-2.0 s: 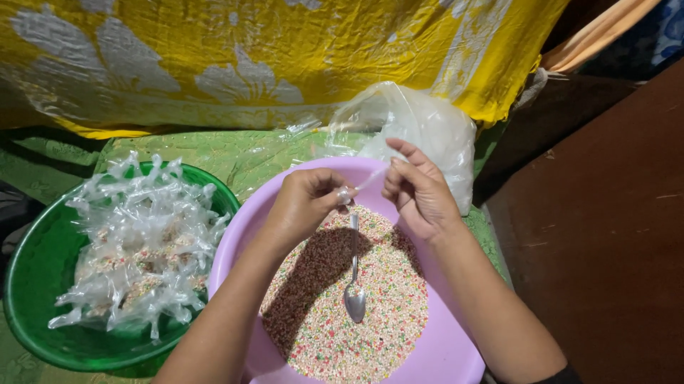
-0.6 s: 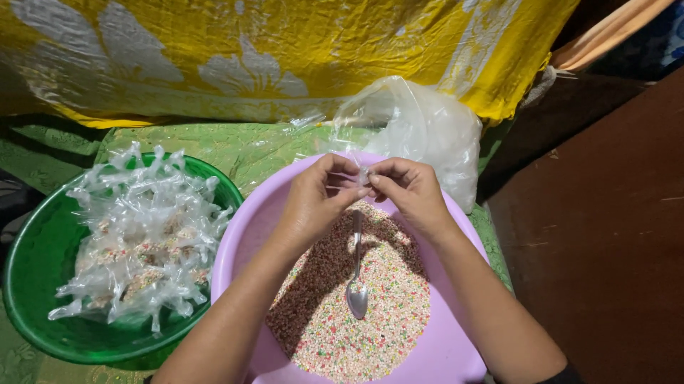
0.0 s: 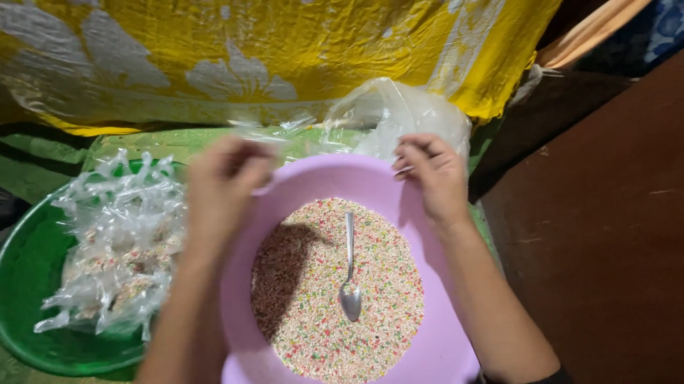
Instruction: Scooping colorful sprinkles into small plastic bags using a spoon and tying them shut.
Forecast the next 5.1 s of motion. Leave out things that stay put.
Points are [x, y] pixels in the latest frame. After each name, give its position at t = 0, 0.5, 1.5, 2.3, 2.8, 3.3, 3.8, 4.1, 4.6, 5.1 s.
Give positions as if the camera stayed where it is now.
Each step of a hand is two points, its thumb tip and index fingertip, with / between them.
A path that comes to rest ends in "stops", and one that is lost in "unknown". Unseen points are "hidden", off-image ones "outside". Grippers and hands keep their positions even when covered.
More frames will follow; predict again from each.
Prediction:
metal spoon: [351, 277] [351, 277] [351, 277] [351, 277] [351, 277] [351, 277] [351, 277] [351, 277] [351, 254] [362, 231]
small clear plastic bag: hidden hidden [367, 114] [364, 150] [334, 141] [387, 206] [378, 200] [333, 189] [318, 188] [324, 198]
left hand: [268, 162]/[268, 151] [254, 206]/[225, 165] [297, 234]/[278, 199] [337, 168]/[338, 160] [267, 134]/[270, 134] [356, 171]/[331, 136] [370, 216]/[370, 211] [311, 143]/[305, 143] [314, 154]/[311, 144] [333, 173]/[321, 169]
right hand: [407, 147]/[404, 140] [396, 152]/[385, 145] [384, 109]/[380, 103] [407, 127]/[397, 129] [408, 135]/[406, 133] [394, 140]/[391, 140] [402, 137]/[406, 139] [356, 213]/[358, 204] [329, 219]/[329, 189] [358, 175]/[359, 179]

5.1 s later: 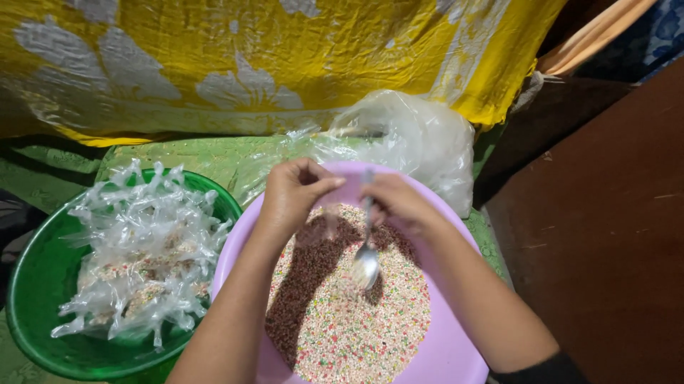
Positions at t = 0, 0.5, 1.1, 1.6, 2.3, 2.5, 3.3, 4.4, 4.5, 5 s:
metal spoon: [367, 240] [417, 117] [381, 245] [366, 300] stops
small clear plastic bag: [329, 208] [337, 219] [338, 211] [343, 206] [375, 151] [387, 146] [360, 158] [330, 190] [341, 198] [343, 189]
left hand: [339, 184]/[327, 180] [355, 196]/[345, 192] [347, 181]/[335, 159] [355, 190]/[347, 166] [357, 164]/[368, 186] [366, 167]/[373, 193] [343, 170]/[349, 192] [320, 157]/[327, 156] [337, 171]/[338, 170] [349, 187]/[343, 179]
right hand: [362, 186]/[364, 190] [462, 63]/[457, 67] [380, 191]/[377, 191] [352, 165]/[350, 157] [400, 113]/[403, 118] [440, 85]/[445, 93] [384, 134]/[364, 126] [339, 204]/[344, 224] [335, 202]/[340, 218] [375, 158]/[367, 174]

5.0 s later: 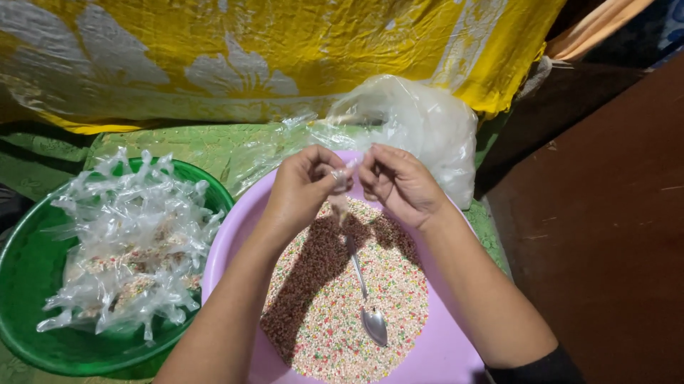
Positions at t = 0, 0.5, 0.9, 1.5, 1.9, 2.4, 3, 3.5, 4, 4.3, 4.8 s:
small clear plastic bag: [343, 179] [338, 177] [350, 167] [344, 168] [349, 161] hidden hidden hidden hidden hidden hidden
small clear plastic bag: hidden hidden hidden hidden hidden hidden hidden hidden [355, 112] [365, 143] [332, 147]
left hand: [350, 177]/[344, 168] [336, 174]/[336, 168] [357, 173]/[359, 176] [351, 180]/[337, 161] [342, 181]/[335, 170] [184, 199]/[141, 160] [301, 174]/[301, 149] [82, 313]/[37, 222] [288, 181]/[275, 144] [383, 173]/[365, 134] [330, 143]/[331, 140]
right hand: [377, 147]/[369, 163] [343, 183]/[342, 175] [356, 165]/[356, 160] [354, 166]/[348, 163] [369, 153]/[364, 151] [394, 167]/[389, 157] [358, 138]/[354, 136] [324, 128]/[326, 130] [360, 90]/[356, 85] [377, 145]/[383, 118] [362, 235]/[366, 234]

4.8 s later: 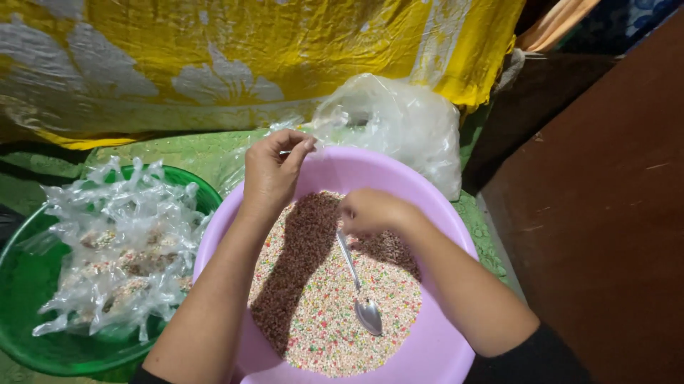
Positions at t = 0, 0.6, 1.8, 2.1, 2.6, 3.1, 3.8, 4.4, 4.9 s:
metal spoon: [357, 285] [354, 273] [352, 259] [355, 251] [351, 253] [343, 246] [346, 251] [399, 152] [394, 150]
small clear plastic bag: [313, 147] [296, 124] [306, 108] [314, 114] [306, 121] [312, 152] [309, 207] [310, 234] [324, 228]
left hand: [311, 143]/[311, 141] [299, 127]/[294, 124] [304, 154]/[300, 133] [292, 159]/[299, 133] [282, 157]/[292, 140] [312, 162]/[314, 179] [329, 170]/[327, 165] [333, 207]/[338, 170] [340, 214]/[346, 157]
right hand: [350, 233]/[355, 232] [334, 232]/[335, 209] [325, 227]/[321, 212] [333, 217]/[329, 203] [333, 219]/[331, 210] [334, 187]/[328, 178] [328, 197]/[326, 195] [454, 102]/[447, 102] [453, 98]/[446, 101]

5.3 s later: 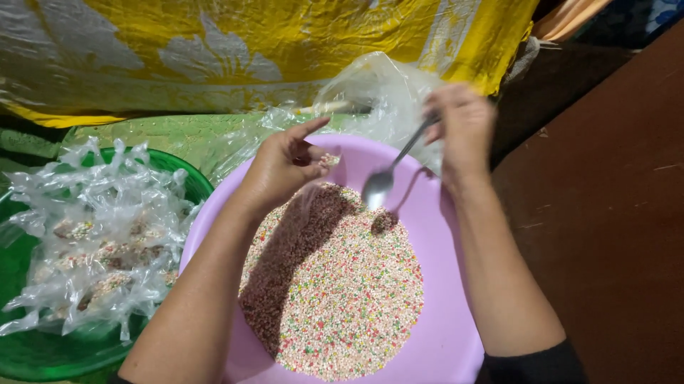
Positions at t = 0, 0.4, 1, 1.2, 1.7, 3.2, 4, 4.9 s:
metal spoon: [398, 159] [350, 227] [389, 134] [384, 152] [349, 291] stops
small clear plastic bag: [308, 194] [306, 195] [308, 203] [309, 200] [316, 202] [349, 182] [391, 147] [374, 158]
left hand: [326, 178]/[326, 116] [319, 178]/[323, 121] [319, 188]/[330, 140] [321, 181]/[327, 128] [331, 178]/[333, 123] [360, 205]/[363, 172] [346, 182]/[349, 200] [362, 180]/[350, 204]
right hand: [440, 84]/[436, 97] [347, 165]/[343, 171] [457, 79]/[443, 87] [436, 87]/[428, 97] [347, 161]/[347, 145] [369, 143]/[376, 148] [498, 81]/[497, 93] [394, 104]/[369, 130]

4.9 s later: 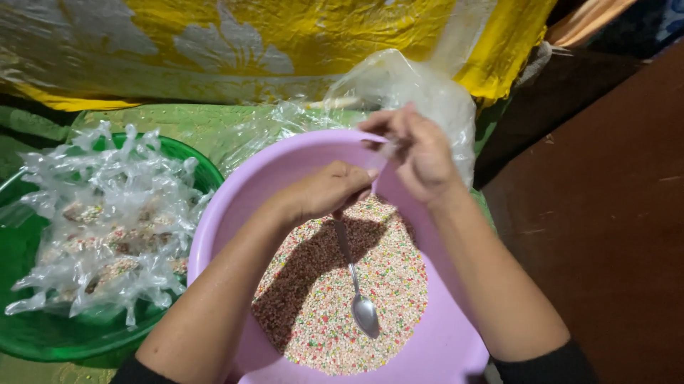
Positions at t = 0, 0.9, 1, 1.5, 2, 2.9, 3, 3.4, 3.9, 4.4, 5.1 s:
small clear plastic bag: [387, 156] [368, 157] [360, 140] [324, 161] [353, 155] [317, 149] [321, 152] [345, 139] [350, 140] [354, 143] [354, 145]
left hand: [373, 177]/[360, 200] [347, 171]/[345, 181] [341, 147]/[344, 161] [337, 115]/[334, 114] [347, 142]/[337, 153] [324, 132]/[323, 138] [324, 133]/[325, 139] [345, 139]/[341, 142] [348, 147]/[344, 145] [347, 152]/[347, 149] [347, 155]/[346, 146]
right hand: [410, 103]/[383, 127] [385, 114]/[369, 145] [386, 116]/[373, 136] [326, 185]/[325, 182] [371, 141]/[370, 136] [358, 135]/[363, 118] [333, 153]/[337, 141] [356, 143]/[355, 140] [353, 150]/[354, 139] stops

